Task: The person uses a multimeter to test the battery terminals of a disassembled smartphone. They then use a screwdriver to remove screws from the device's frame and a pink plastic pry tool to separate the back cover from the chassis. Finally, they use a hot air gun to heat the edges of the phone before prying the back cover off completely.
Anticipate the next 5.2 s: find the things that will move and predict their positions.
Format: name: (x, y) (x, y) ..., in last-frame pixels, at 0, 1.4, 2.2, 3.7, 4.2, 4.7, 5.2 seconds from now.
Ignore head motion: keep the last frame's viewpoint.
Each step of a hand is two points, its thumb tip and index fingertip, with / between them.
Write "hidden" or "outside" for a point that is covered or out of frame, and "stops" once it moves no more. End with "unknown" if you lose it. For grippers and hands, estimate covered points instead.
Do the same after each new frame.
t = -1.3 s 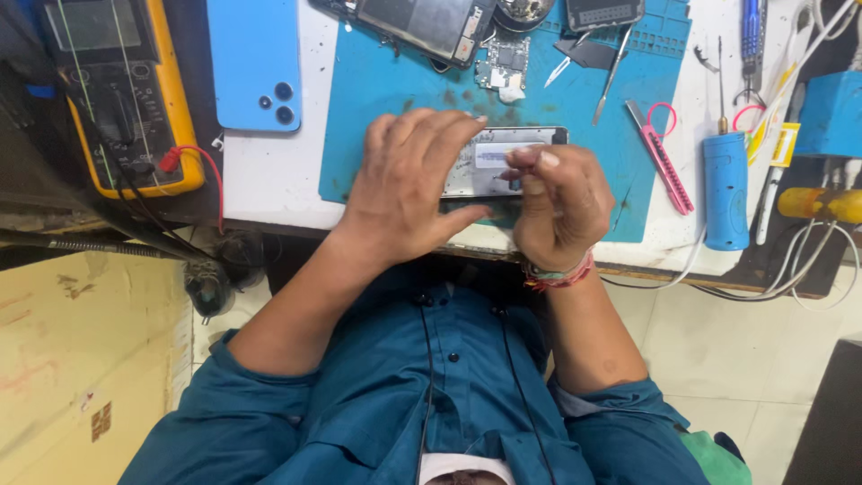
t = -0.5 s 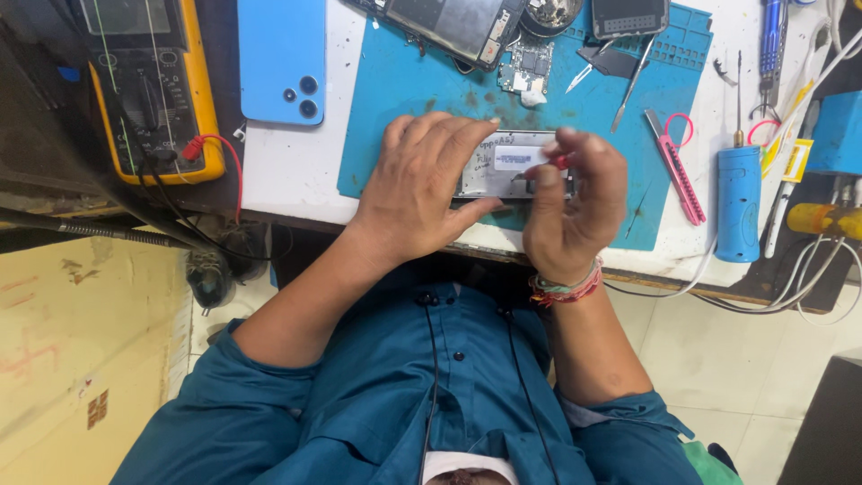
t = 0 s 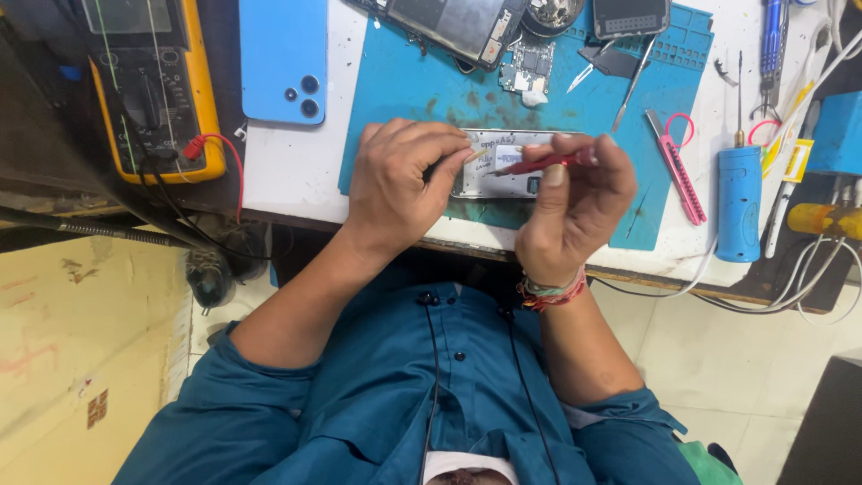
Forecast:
red precision screwdriver: (550, 162) (517, 172) (491, 180) (502, 167) (527, 160) (538, 137) (536, 138)
left hand: (468, 155)/(466, 150) (468, 156)/(466, 154) (454, 179)/(476, 113) (489, 203)/(480, 108) (493, 213)/(483, 126) (458, 148)/(457, 139) (459, 149)/(458, 139)
right hand: (559, 169)/(603, 143) (516, 176)/(542, 162) (496, 182)/(507, 179) (496, 178)/(510, 160) (549, 162)/(587, 124) (546, 143)/(584, 111) (543, 149)/(579, 120)

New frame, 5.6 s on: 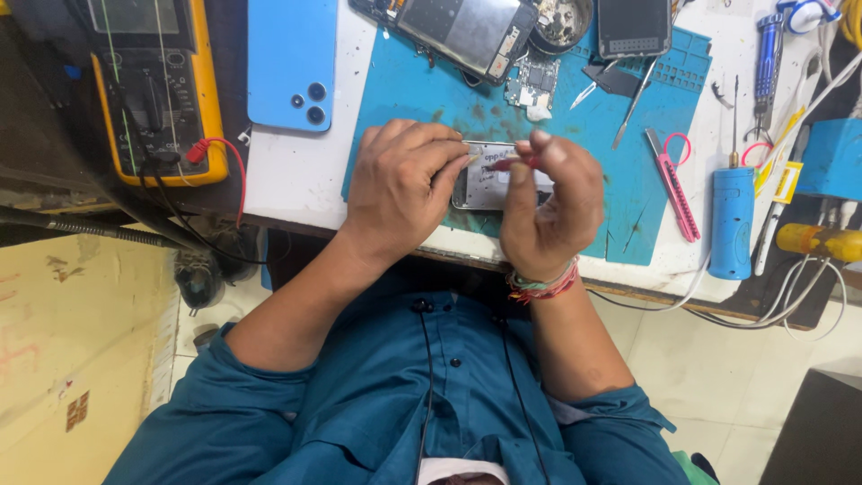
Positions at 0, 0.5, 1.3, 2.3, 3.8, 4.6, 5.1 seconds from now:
red precision screwdriver: (519, 163) hidden hidden (498, 154) (543, 149) (530, 132) (514, 132)
left hand: (465, 160)/(464, 151) (453, 164)/(454, 150) (498, 168)/(489, 146) (476, 221)/(472, 109) (460, 178)/(457, 165) (466, 186)/(460, 141) (471, 200)/(461, 142)
right hand: (521, 163)/(547, 145) (469, 175)/(496, 156) (497, 187)/(500, 155) (521, 160)/(514, 139) (555, 153)/(608, 120) (544, 142)/(589, 110) (519, 134)/(562, 97)

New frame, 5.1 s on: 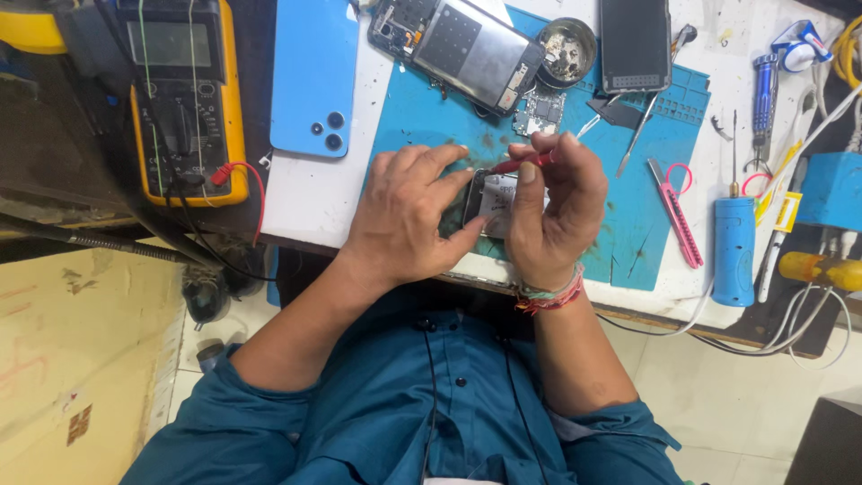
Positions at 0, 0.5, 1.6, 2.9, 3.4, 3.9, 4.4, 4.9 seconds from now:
red precision screwdriver: (520, 163) hidden (499, 162) (496, 161) (503, 149) (534, 167) (612, 178) (609, 181)
left hand: (478, 225)/(469, 171) (489, 243)/(467, 167) (487, 234)/(448, 152) (495, 248)/(468, 164) (497, 247)/(467, 165) (477, 207)/(471, 193) (478, 209)/(482, 188) (477, 210)/(480, 189)
right hand: (524, 164)/(565, 132) (487, 159)/(494, 147) (502, 156)/(508, 134) (515, 157)/(503, 132) (493, 159)/(510, 126) (547, 170)/(588, 136) (617, 182)/(663, 160) (614, 183)/(660, 159)

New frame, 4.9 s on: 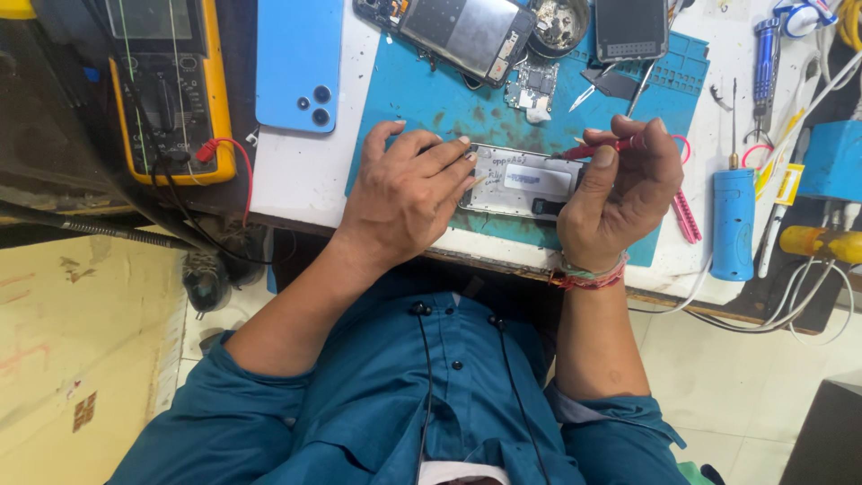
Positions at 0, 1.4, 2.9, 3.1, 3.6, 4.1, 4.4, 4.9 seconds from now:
red precision screwdriver: (602, 148) (574, 141) (589, 136) (589, 137) (579, 149) (533, 182) (530, 192) (501, 219)
left hand: (467, 182)/(470, 161) (470, 177)/(456, 97) (500, 224)/(494, 117) (501, 223)/(495, 119) (500, 212)/(501, 143) (471, 162)/(465, 156) (476, 177)/(473, 167) (475, 180)/(473, 168)
right hand: (607, 150)/(654, 122) (575, 125)/(599, 108) (605, 139)/(626, 103) (614, 146)/(635, 104) (598, 155)/(645, 124) (540, 190)/(582, 159) (538, 196)/(576, 168) (472, 226)/(501, 229)

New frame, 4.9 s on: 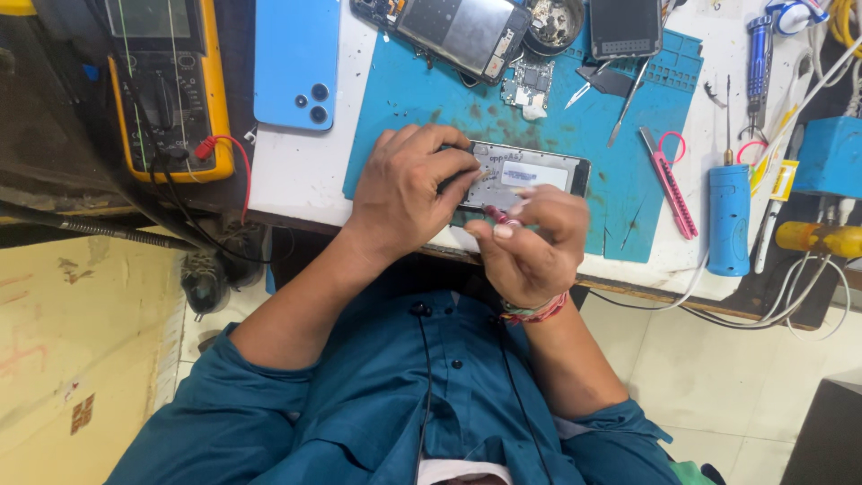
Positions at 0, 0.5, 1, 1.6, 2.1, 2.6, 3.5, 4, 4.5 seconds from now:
red precision screwdriver: (500, 216) hidden hidden (505, 197) (507, 201) (508, 198) (566, 175) (507, 181) (468, 207)
left hand: (474, 178)/(472, 167) (422, 129)/(419, 130) (463, 223)/(475, 142) (480, 213)/(475, 117) (478, 212)/(473, 120) (477, 214)/(473, 122) (469, 199)/(466, 192) (457, 174)/(458, 152) (460, 185)/(462, 167)
right hand: (472, 224)/(500, 225) (491, 210)/(499, 209) (492, 204)/(498, 197) (504, 206)/(522, 187) (509, 201)/(521, 191) (527, 201)/(526, 181) (578, 185)/(626, 161) (514, 191)/(547, 163) (461, 216)/(463, 217)

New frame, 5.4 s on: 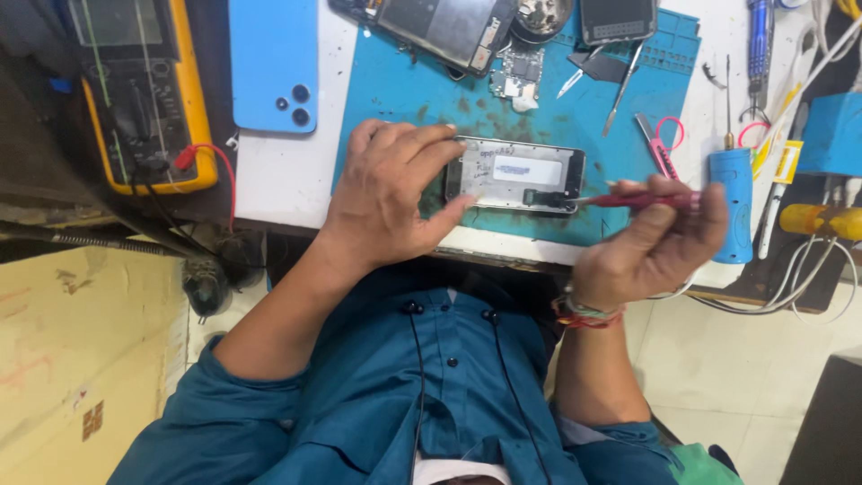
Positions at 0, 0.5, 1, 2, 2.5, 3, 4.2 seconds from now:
opened smartphone with silver back plate: (515, 175) (518, 175) (519, 177) (515, 173) (517, 174) (517, 174) (484, 167)
red precision screwdriver: (638, 199) (575, 221) (644, 217) (585, 201) (640, 168) (637, 174) (513, 285)
left hand: (467, 200)/(456, 147) (475, 214)/(468, 124) (477, 213)/(469, 127) (479, 209)/(459, 112) (475, 212)/(463, 108) (479, 214)/(468, 115) (478, 185)/(499, 170)
right hand: (666, 204)/(715, 186) (575, 216)/(580, 192) (601, 192)/(611, 193) (573, 205)/(589, 188) (646, 177)/(636, 155) (638, 171)/(638, 157) (500, 251)/(513, 235)

